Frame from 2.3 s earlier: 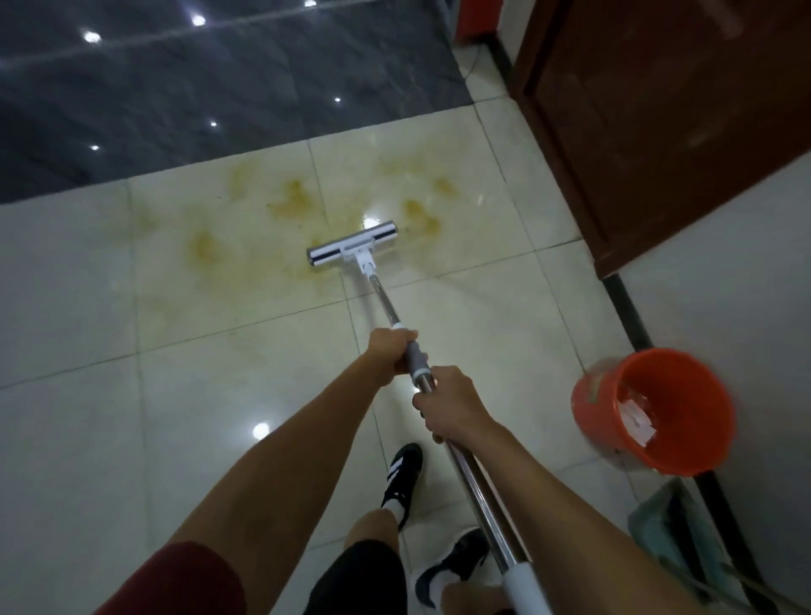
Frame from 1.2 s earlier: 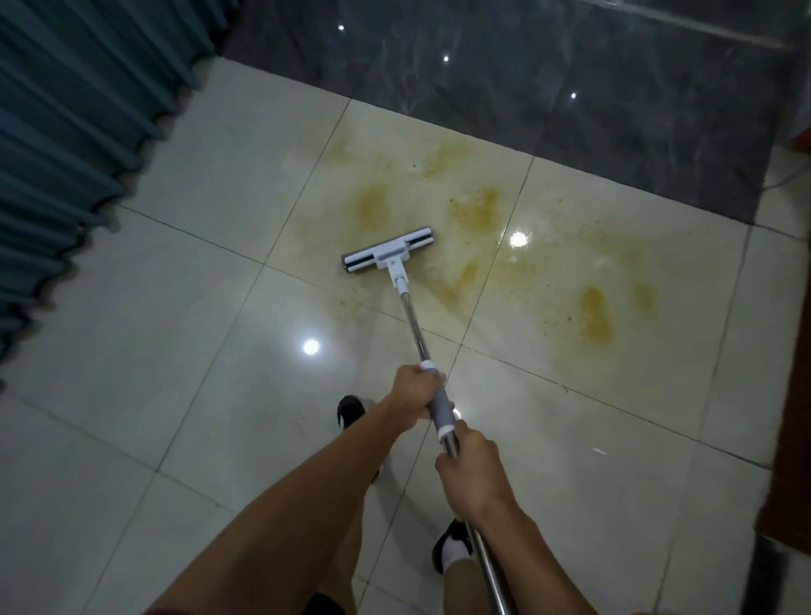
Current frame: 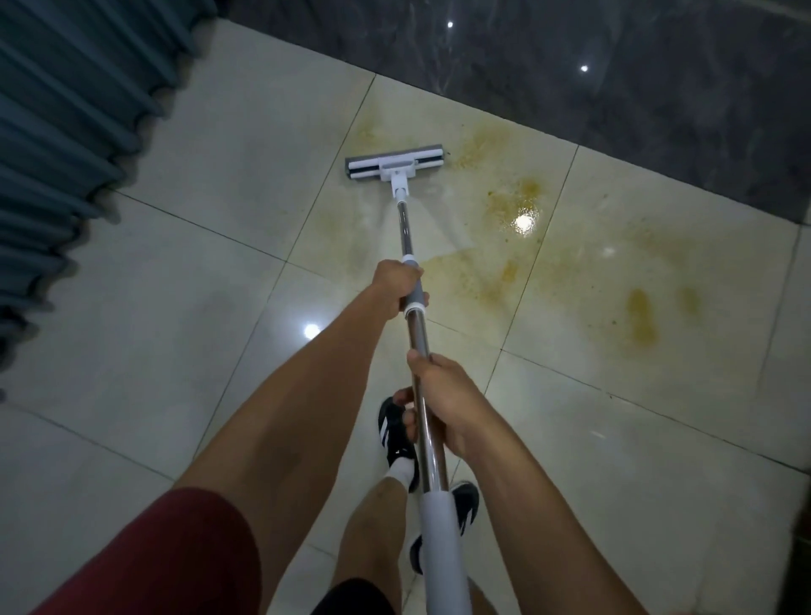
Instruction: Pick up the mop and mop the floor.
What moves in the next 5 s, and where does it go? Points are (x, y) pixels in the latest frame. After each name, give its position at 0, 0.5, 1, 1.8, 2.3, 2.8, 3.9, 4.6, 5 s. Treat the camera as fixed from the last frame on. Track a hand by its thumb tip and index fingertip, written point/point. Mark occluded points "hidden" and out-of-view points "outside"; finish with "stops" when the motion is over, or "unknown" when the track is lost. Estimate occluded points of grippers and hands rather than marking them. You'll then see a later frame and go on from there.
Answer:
white sponge mop with metal handle: (414, 297) (435, 385) (402, 298) (324, 88) (307, 219) (312, 411) (331, 260) (598, 429) (564, 397)
left hand: (423, 275)/(416, 279) (438, 351)/(431, 352) (410, 281)/(406, 275) (337, 87)/(340, 90) (319, 208)/(320, 206) (322, 379)/(324, 377) (334, 244)/(333, 250) (562, 400)/(562, 404) (534, 369)/(521, 372)
right hand: (412, 351)/(405, 364) (448, 471)/(451, 453) (402, 350)/(405, 352) (311, 106)/(317, 115) (298, 264)/(306, 263) (311, 500)/(319, 485) (353, 305)/(357, 298) (688, 501)/(661, 473) (644, 460)/(632, 440)

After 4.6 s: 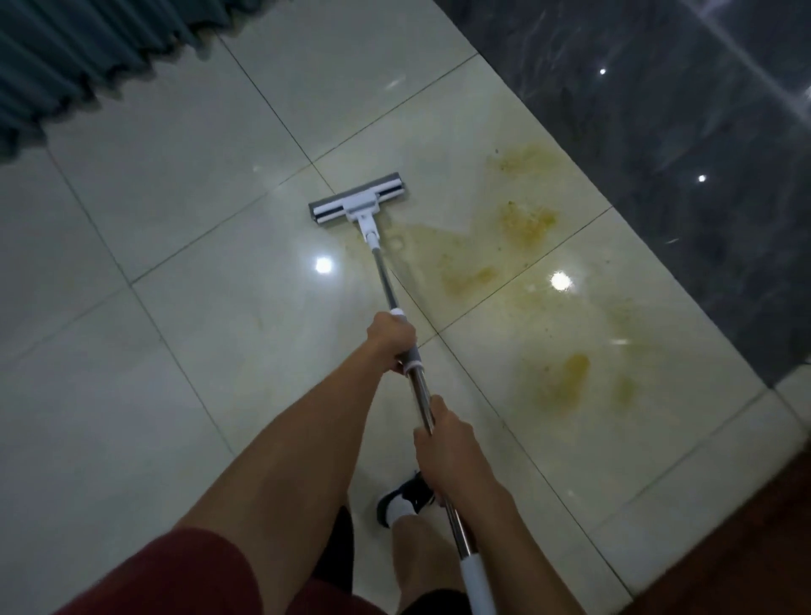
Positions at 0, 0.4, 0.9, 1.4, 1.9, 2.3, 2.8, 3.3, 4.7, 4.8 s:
white sponge mop with metal handle: (411, 358) (402, 321) (371, 263) (401, 419) (497, 600) (510, 556) (516, 337) (529, 185) (477, 501) (486, 486)
left hand: (408, 335)/(407, 338) (403, 300)/(396, 302) (374, 250)/(374, 252) (405, 393)/(402, 393) (495, 541)/(485, 532) (508, 503)/(500, 496) (521, 307)/(511, 318) (530, 182)/(530, 181) (493, 464)/(492, 463) (500, 449)/(497, 449)
right hand: (422, 423)/(425, 403) (410, 375)/(419, 366) (378, 309)/(382, 307) (407, 507)/(411, 485) outside outside (511, 386)/(514, 385) (521, 209)/(520, 215) (445, 585)/(463, 555) (457, 562)/(469, 537)

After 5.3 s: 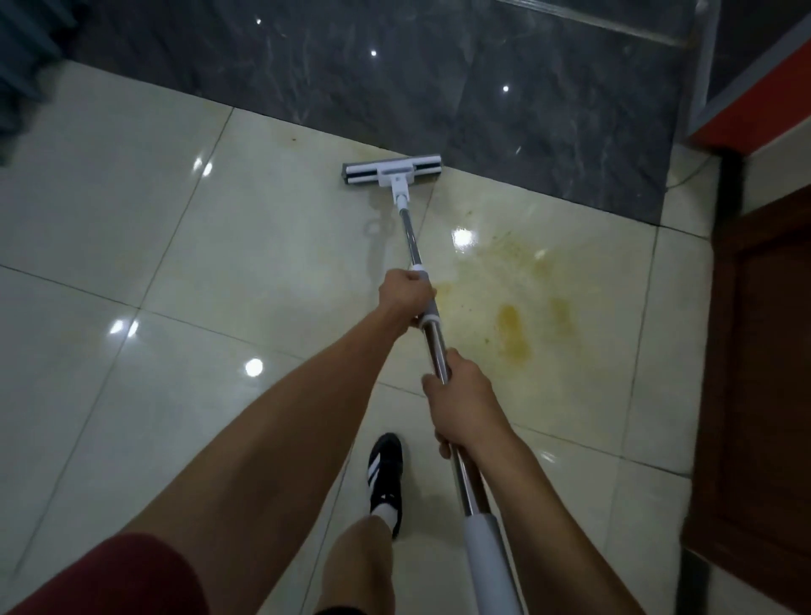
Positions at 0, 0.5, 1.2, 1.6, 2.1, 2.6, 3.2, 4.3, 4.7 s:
white sponge mop with metal handle: (428, 313) (378, 173) (395, 358) (366, 270) (342, 176) (427, 323) outside (542, 319) (515, 470)
left hand: (429, 286)/(431, 292) (381, 157)/(379, 166) (389, 330)/(393, 337) (364, 249)/(368, 257) (345, 169)/(341, 174) (429, 300)/(424, 308) (592, 592)/(573, 584) (542, 299)/(535, 302) (523, 435)/(510, 421)
right hand: (428, 371)/(431, 362) (376, 220)/(378, 212) (416, 447)/(413, 406) (383, 338)/(379, 320) (350, 207)/(352, 213) (435, 390)/(430, 384) outside (540, 367)/(539, 361) (498, 557)/(502, 527)

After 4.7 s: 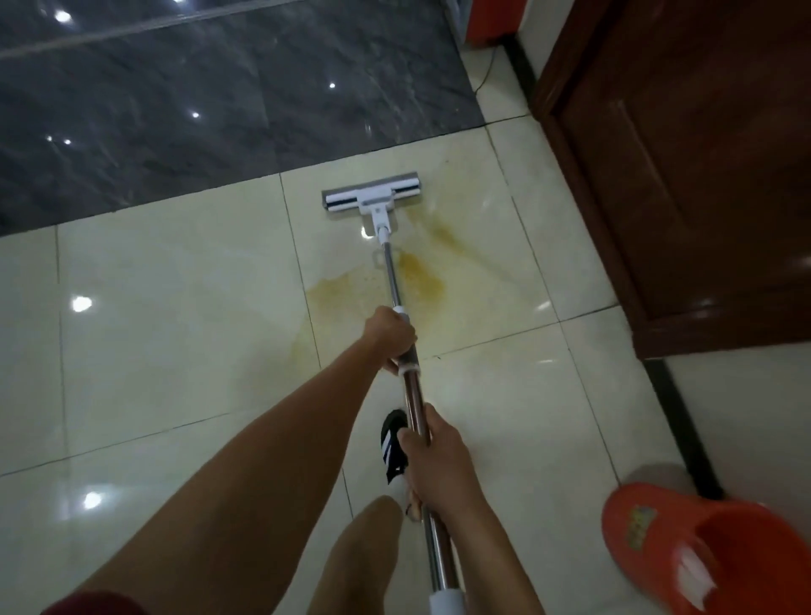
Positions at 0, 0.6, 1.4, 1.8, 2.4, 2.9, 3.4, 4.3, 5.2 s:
white sponge mop with metal handle: (407, 360) (434, 585) (441, 240) (449, 268) outside outside (523, 381) outside outside
left hand: (410, 334)/(399, 330) (442, 523)/(428, 515) (448, 221)/(443, 230) (456, 249)/(448, 256) (461, 557)/(454, 537) (478, 609)/outside (526, 346)/(521, 350) outside/(493, 603) outside
right hand: (404, 427)/(408, 406) outside (434, 268)/(430, 268) (442, 306)/(456, 287) outside outside (518, 433)/(513, 421) outside outside

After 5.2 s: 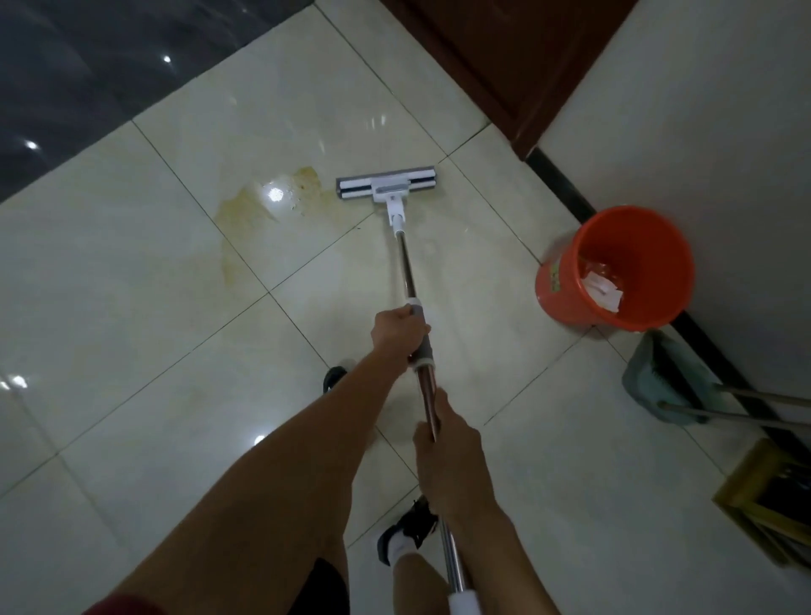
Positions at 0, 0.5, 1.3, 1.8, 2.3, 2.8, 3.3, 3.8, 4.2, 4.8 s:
white sponge mop with metal handle: (422, 351) (336, 177) (382, 406) (405, 440) (258, 281) (216, 273) (353, 449) (401, 534) (263, 437) (119, 417)
left hand: (421, 318)/(422, 317) (347, 161)/(342, 169) (383, 382)/(373, 382) (392, 401)/(392, 408) (259, 260)/(257, 265) (217, 251)/(218, 260) (360, 425)/(349, 429) (379, 493)/(380, 500) (259, 403)/(256, 409) (132, 389)/(132, 390)
right hand: (422, 416)/(436, 378) (327, 225)/(340, 207) (410, 478)/(408, 456) (442, 511)/(431, 463) (274, 326)/(268, 292) (237, 324)/(230, 290) (402, 515)/(375, 483) outside/(426, 562) (293, 492)/(277, 455) (154, 479)/(137, 438)

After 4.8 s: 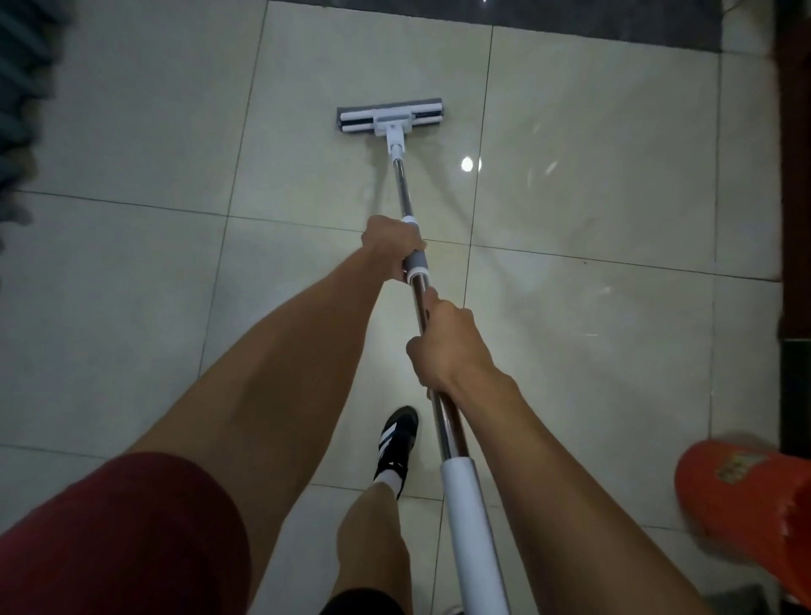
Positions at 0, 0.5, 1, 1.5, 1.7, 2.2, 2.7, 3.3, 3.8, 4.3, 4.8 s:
white sponge mop with metal handle: (414, 261) (377, 490) (419, 593) (365, 378) (343, 285) (403, 393) outside outside (666, 451) (750, 394) outside
left hand: (425, 245)/(417, 244) (381, 456)/(374, 437) (425, 543)/(411, 531) (369, 346)/(359, 346) (339, 255)/(339, 263) (398, 354)/(394, 360) (557, 605)/(550, 612) outside (651, 407)/(643, 410) (713, 360)/(709, 368) outside
right hand: (425, 342)/(427, 293) (400, 612)/(397, 548) outside (392, 460)/(388, 421) (370, 350)/(367, 317) (433, 484)/(423, 438) outside outside (681, 549)/(677, 518) (797, 508)/(779, 479) outside

